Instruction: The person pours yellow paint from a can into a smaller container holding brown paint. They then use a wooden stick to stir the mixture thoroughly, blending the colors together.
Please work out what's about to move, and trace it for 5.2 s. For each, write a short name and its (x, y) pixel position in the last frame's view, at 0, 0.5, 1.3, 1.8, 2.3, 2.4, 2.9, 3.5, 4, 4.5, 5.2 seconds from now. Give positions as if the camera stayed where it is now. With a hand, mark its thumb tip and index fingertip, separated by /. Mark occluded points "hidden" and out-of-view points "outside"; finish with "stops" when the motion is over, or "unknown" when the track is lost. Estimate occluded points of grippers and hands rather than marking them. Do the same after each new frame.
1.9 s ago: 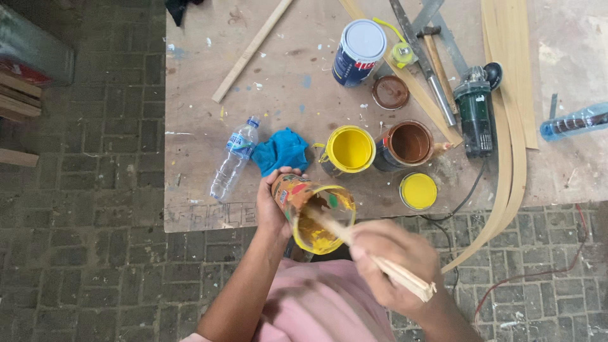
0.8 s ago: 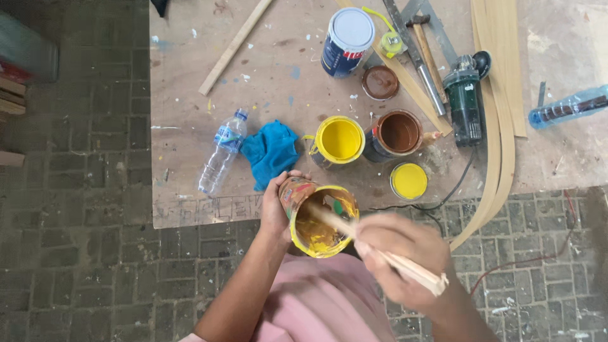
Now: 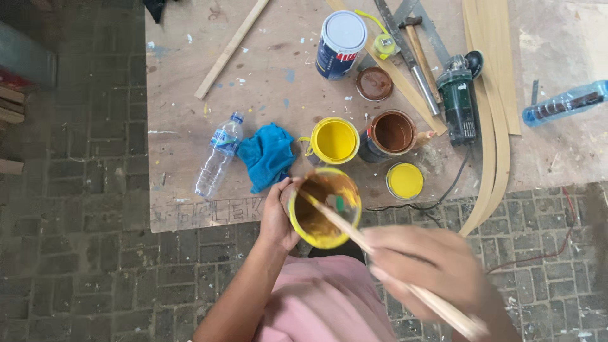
printed plastic mixing cup: (322, 207) (332, 221) (398, 242) (444, 258) (445, 256) (446, 253) (448, 242) (458, 242) (478, 236) (466, 225) (474, 236)
wooden stirring stick: (385, 260) (399, 276) (525, 311) outside outside (606, 324) (603, 307) outside outside outside outside
left hand: (287, 179)/(299, 183) (306, 183)/(314, 191) (367, 209)/(378, 214) (412, 231)/(424, 234) (411, 230)/(425, 234) (413, 226)/(427, 229) (408, 215)/(422, 218) (417, 210)/(433, 214) (437, 205)/(450, 209) (429, 206)/(443, 208) (444, 218)/(461, 223)
right hand: (380, 271)/(377, 262) (398, 307)/(396, 293) (524, 310)/(515, 299) outside outside/(603, 303) (607, 318)/(596, 314) (600, 305)/(582, 300) outside/(602, 290) outside outside outside

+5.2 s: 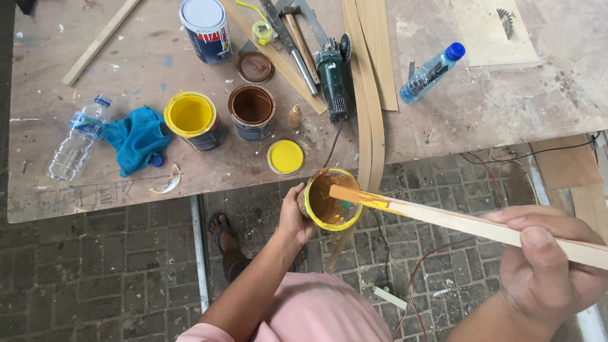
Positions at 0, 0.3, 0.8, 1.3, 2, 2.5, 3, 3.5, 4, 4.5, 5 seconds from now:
printed plastic mixing cup: (331, 199) (330, 199) (330, 200) (329, 202) (328, 202) (303, 203) (284, 205) (277, 200) (274, 196) (273, 198) (280, 199)
wooden stirring stick: (467, 224) (466, 224) (470, 227) (469, 234) (468, 237) (396, 265) (367, 258) (396, 264) (439, 262) (412, 232) (396, 248)
left hand: (304, 185)/(318, 187) (302, 183)/(316, 186) (303, 183)/(316, 186) (301, 185)/(314, 190) (300, 185)/(314, 188) (270, 166)/(283, 172) (247, 171)/(258, 174) (238, 172)/(246, 172) (236, 168)/(247, 169) (232, 174)/(236, 173) (241, 176)/(250, 175)
right hand: (532, 234)/(517, 228) (534, 236)/(519, 231) (544, 242)/(529, 239) (540, 250)/(526, 245) (537, 253)/(522, 244) (417, 296)/(408, 284) (385, 282)/(379, 280) (423, 296)/(414, 296) (495, 305)/(480, 292) (451, 241)/(440, 234) (437, 280)/(434, 275)

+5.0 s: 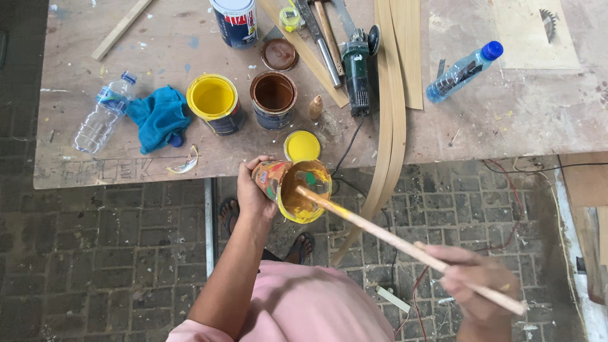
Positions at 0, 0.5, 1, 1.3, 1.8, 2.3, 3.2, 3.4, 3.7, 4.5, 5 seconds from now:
printed plastic mixing cup: (294, 188) (278, 185) (236, 190) (214, 202) (206, 191) (216, 182) (233, 179) (218, 175) (193, 169) (125, 127) (116, 117)
wooden stirring stick: (410, 249) (441, 245) (431, 165) (387, 129) (377, 117) (464, 106) (229, 178) (209, 165) (162, 154) (69, 100) (36, 81)
left hand: (257, 162)/(266, 162) (240, 160)/(249, 159) (199, 166)/(206, 165) (196, 179)/(193, 177) (173, 166)/(186, 163) (185, 156)/(194, 156) (199, 156)/(206, 155) (179, 157)/(186, 155) (147, 145)/(156, 142) (78, 96)/(86, 94) (77, 86)/(83, 86)
right hand: (451, 287)/(449, 282) (501, 275)/(491, 264) (463, 178)/(461, 174) (398, 139)/(399, 135) (382, 126)/(385, 120) (532, 142)/(518, 130) (223, 186)/(224, 189) (202, 170)/(200, 170) (153, 158)/(152, 157) (60, 113)/(61, 110) (30, 94)/(26, 87)

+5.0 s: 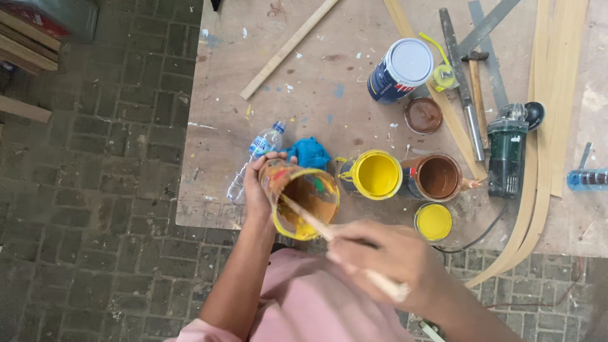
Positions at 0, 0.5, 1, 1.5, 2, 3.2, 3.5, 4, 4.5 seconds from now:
printed plastic mixing cup: (298, 198) (300, 199) (296, 199) (297, 195) (277, 173) (284, 174) (318, 155) (345, 179) (350, 187)
wooden stirring stick: (342, 245) (354, 243) (337, 272) (350, 239) (320, 139) (336, 143) (372, 112) (415, 138) (416, 128)
open can of yellow paint: (371, 175) (371, 175) (371, 175) (371, 175) (371, 175) (413, 197) (461, 217) (486, 202) (460, 195)
left hand: (265, 159)/(272, 161) (261, 161)/(270, 161) (257, 161)/(264, 162) (255, 161)/(262, 162) (257, 152)/(275, 151) (253, 153)/(286, 147) (281, 165)/(300, 157) (300, 168)/(311, 164) (305, 174)/(319, 170)
right hand: (339, 262)/(334, 252) (344, 249)/(341, 243) (330, 284)/(321, 271) (342, 250)/(332, 235) (440, 173)/(425, 153) (392, 225)/(441, 181) (438, 254)/(491, 196) (466, 254)/(510, 139) (439, 235)/(513, 147)

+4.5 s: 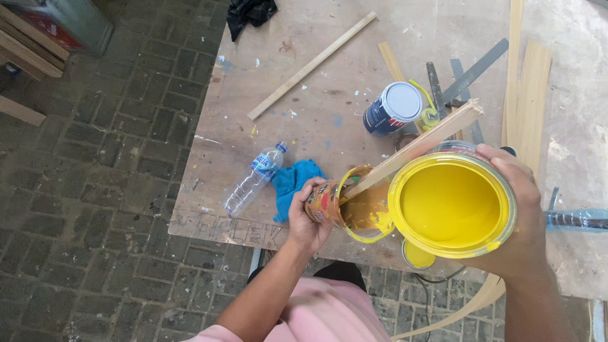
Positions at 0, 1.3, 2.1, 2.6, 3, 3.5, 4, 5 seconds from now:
printed plastic mixing cup: (350, 202) (356, 209) (356, 210) (357, 210) (358, 197) (349, 178) (301, 190) (315, 223)
wooden stirring stick: (411, 152) (407, 149) (409, 151) (411, 147) (416, 115) (415, 113) (329, 136) (374, 273)
open can of yellow paint: (453, 202) (449, 192) (454, 193) (460, 197) (469, 200) (454, 206) (381, 205) (359, 210)
left hand: (308, 188)/(322, 185) (313, 189)/(330, 188) (315, 190)/(331, 188) (314, 191)/(330, 188) (306, 189)/(322, 184) (296, 182)/(310, 178) (268, 181)/(292, 173) (281, 182)/(299, 178)
right hand: (434, 243)/(496, 162) (430, 229)/(506, 162) (434, 226)/(513, 163) (428, 235)/(519, 164) (426, 231)/(537, 172) (424, 248)/(498, 169) (361, 226)/(397, 198) (370, 335)/(397, 246)

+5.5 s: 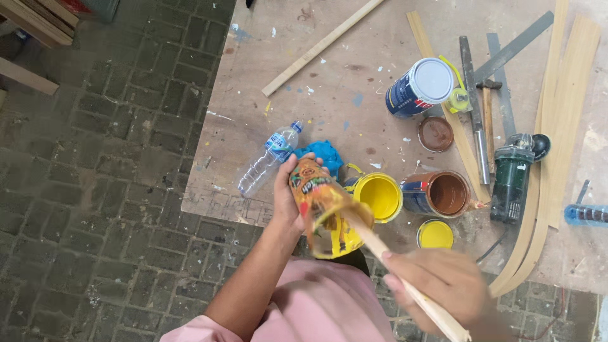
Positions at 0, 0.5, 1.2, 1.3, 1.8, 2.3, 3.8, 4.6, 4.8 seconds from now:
printed plastic mixing cup: (328, 206) (337, 207) (337, 210) (336, 208) (333, 200) (337, 204) (324, 190) (335, 200) (340, 204)
wooden stirring stick: (404, 280) (416, 263) (427, 268) (408, 282) (421, 260) (419, 269) (418, 283) (412, 273) (424, 287)
left hand: (295, 156)/(311, 158) (312, 155)/(324, 161) (311, 153)/(322, 160) (310, 151)/(322, 160) (304, 149)/(317, 154) (311, 149)/(324, 154) (279, 147)/(290, 147) (294, 152)/(305, 153) (297, 153)/(310, 154)
right hand: (389, 279)/(386, 262) (403, 250)/(395, 245) (410, 257)/(402, 246) (390, 280)/(387, 263) (411, 269)/(406, 265) (399, 271)/(397, 257) outside/(481, 332) (402, 278)/(403, 260) (409, 278)/(406, 261)

